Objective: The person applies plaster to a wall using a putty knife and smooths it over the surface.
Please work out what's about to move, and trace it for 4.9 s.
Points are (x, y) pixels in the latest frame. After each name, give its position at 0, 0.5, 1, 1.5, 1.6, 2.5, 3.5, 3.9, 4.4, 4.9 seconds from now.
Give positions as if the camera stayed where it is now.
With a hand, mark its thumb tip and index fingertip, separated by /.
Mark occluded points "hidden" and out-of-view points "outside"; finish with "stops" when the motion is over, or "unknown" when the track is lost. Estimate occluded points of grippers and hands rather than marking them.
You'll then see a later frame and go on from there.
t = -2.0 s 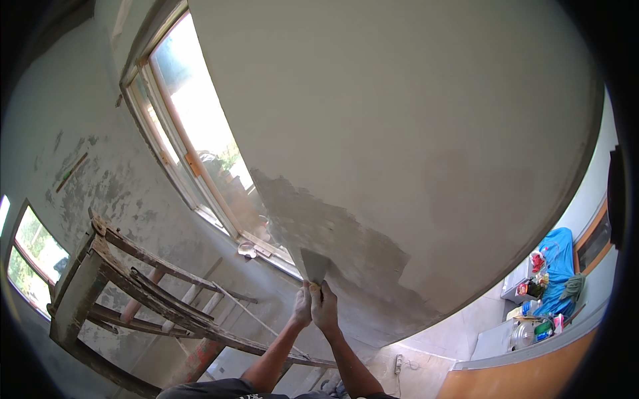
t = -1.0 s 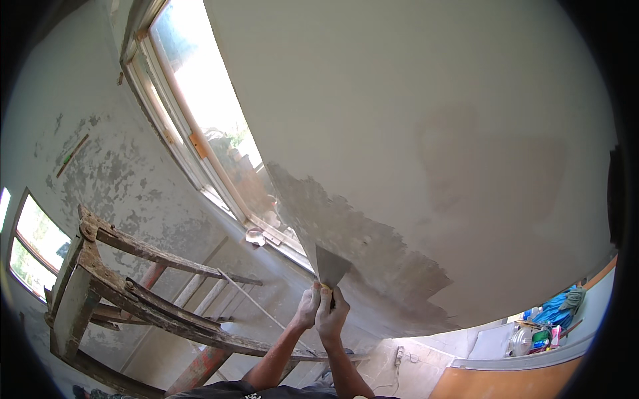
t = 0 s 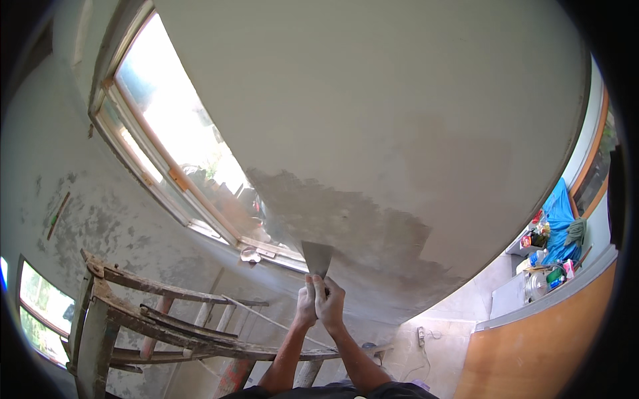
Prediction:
metal putty knife with black and yellow handle: (318, 264) (332, 270) (379, 340) (345, 308) (339, 294) (335, 246) (340, 255) (338, 259) (342, 258) (347, 280)
left hand: (309, 280)/(329, 292) (323, 284)/(342, 295) (372, 343)/(381, 356) (351, 321)/(348, 323) (345, 310)/(341, 312) (343, 264)/(334, 269) (350, 271)/(339, 277) (345, 272)/(337, 277) (349, 270)/(343, 275) (352, 290)/(348, 296)
right hand: (317, 280)/(318, 286) (331, 283)/(332, 287) (376, 342)/(369, 348) (367, 329)/(368, 320) (368, 314)/(364, 299) (335, 199)/(337, 199) (321, 201)/(328, 203) (330, 202)/(337, 204) (307, 245)/(307, 244) (301, 240)/(296, 235)

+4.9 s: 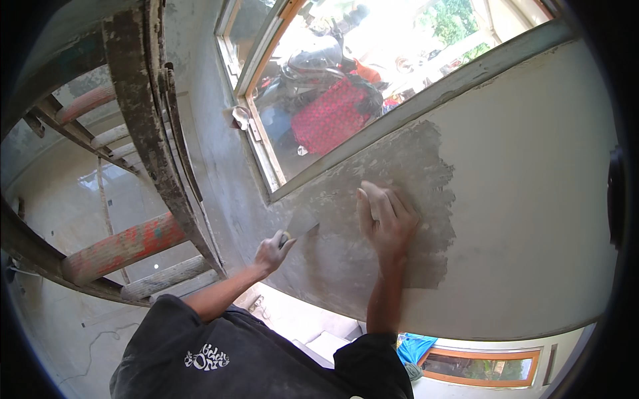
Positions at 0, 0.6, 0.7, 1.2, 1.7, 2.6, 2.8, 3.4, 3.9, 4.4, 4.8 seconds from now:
metal putty knife with black and yellow handle: (299, 228) (244, 250) (247, 255) (251, 270) (326, 223) (314, 191) (328, 229) (344, 286) (352, 270) (341, 268) (345, 273)
left hand: (295, 240)/(285, 239) (240, 265)/(234, 271) (243, 269)/(236, 275) (242, 285)/(233, 286) (296, 248)/(287, 230) (298, 214)/(285, 208) (301, 228)/(297, 225) (264, 277)/(260, 263) (275, 287)/(277, 270) (292, 292)/(301, 272) (291, 300)/(302, 277)
right hand: (362, 192)/(367, 187) (277, 262)/(283, 244) (302, 231)/(320, 204) (288, 251)/(292, 233) (378, 211)/(404, 188) (290, 233)/(271, 212) (303, 239)/(295, 221) (329, 295)/(320, 289) (343, 280)/(329, 273) (335, 279)/(317, 272) (341, 282)/(321, 278)

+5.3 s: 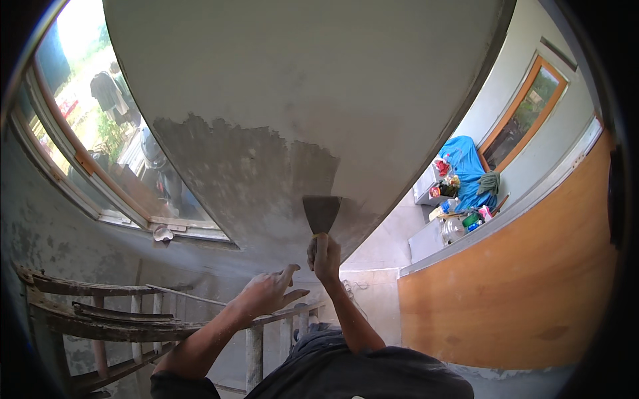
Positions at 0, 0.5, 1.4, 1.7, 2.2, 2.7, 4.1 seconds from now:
metal putty knife with black and yellow handle: (321, 221) (322, 219) (320, 217) (320, 213) (318, 215) (329, 203) (330, 220)
left hand: (305, 293)/(295, 269) (305, 293)/(296, 273) (306, 292)/(298, 273) (305, 292)/(296, 272) (307, 290)/(298, 270) (309, 286)/(298, 263) (312, 280)/(299, 269)

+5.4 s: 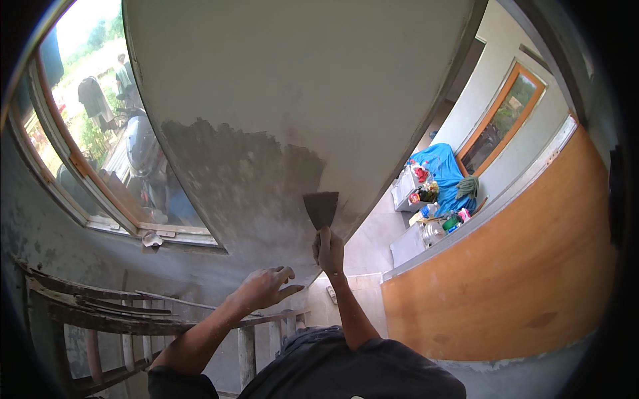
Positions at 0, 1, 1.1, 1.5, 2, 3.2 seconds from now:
metal putty knife with black and yellow handle: (321, 216) (320, 221) (319, 225) (317, 225) (320, 223) (317, 229)
right hand: (325, 226)/(318, 245) (325, 229)/(318, 247) (323, 231)/(316, 251) (323, 232)/(317, 251) (326, 234)/(318, 253) (323, 244)/(314, 244)

